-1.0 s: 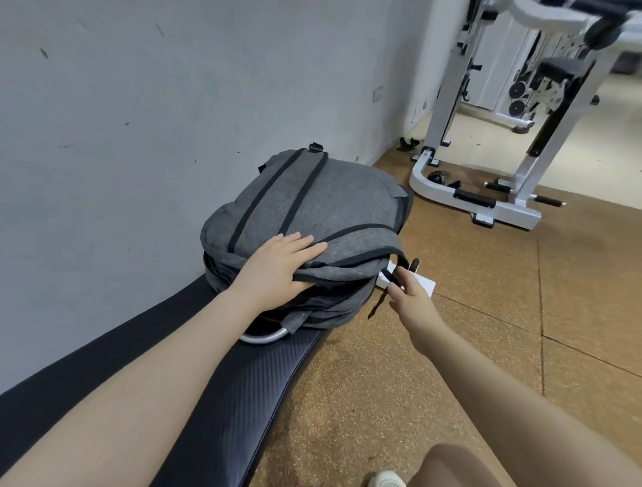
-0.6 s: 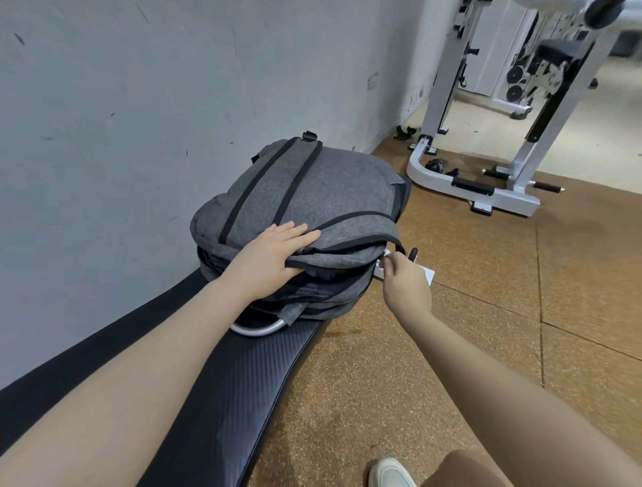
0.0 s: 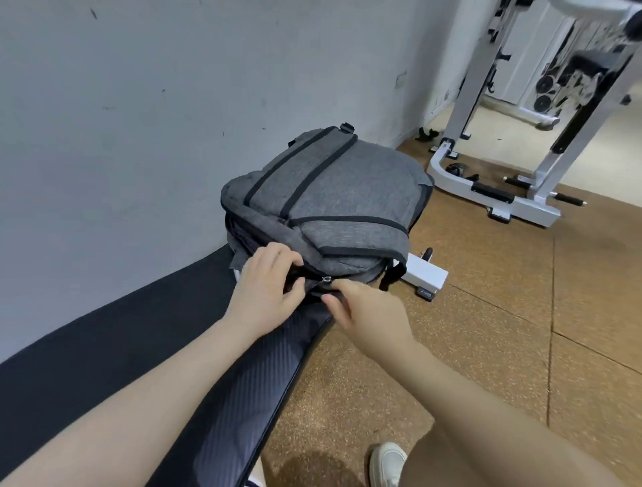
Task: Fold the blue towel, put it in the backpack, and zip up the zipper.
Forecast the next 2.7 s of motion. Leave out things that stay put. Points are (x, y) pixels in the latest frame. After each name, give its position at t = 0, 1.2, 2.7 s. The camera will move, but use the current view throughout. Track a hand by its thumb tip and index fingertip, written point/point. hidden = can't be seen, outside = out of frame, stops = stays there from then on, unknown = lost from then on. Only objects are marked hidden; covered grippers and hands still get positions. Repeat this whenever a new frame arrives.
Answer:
gray backpack with black stripes: (326, 209) (318, 208) (310, 179)
left hand: (299, 273)/(298, 260) (234, 245)/(238, 256) (233, 212)/(228, 219)
right hand: (325, 288)/(333, 282) (304, 246)/(316, 243) (222, 173)/(227, 170)

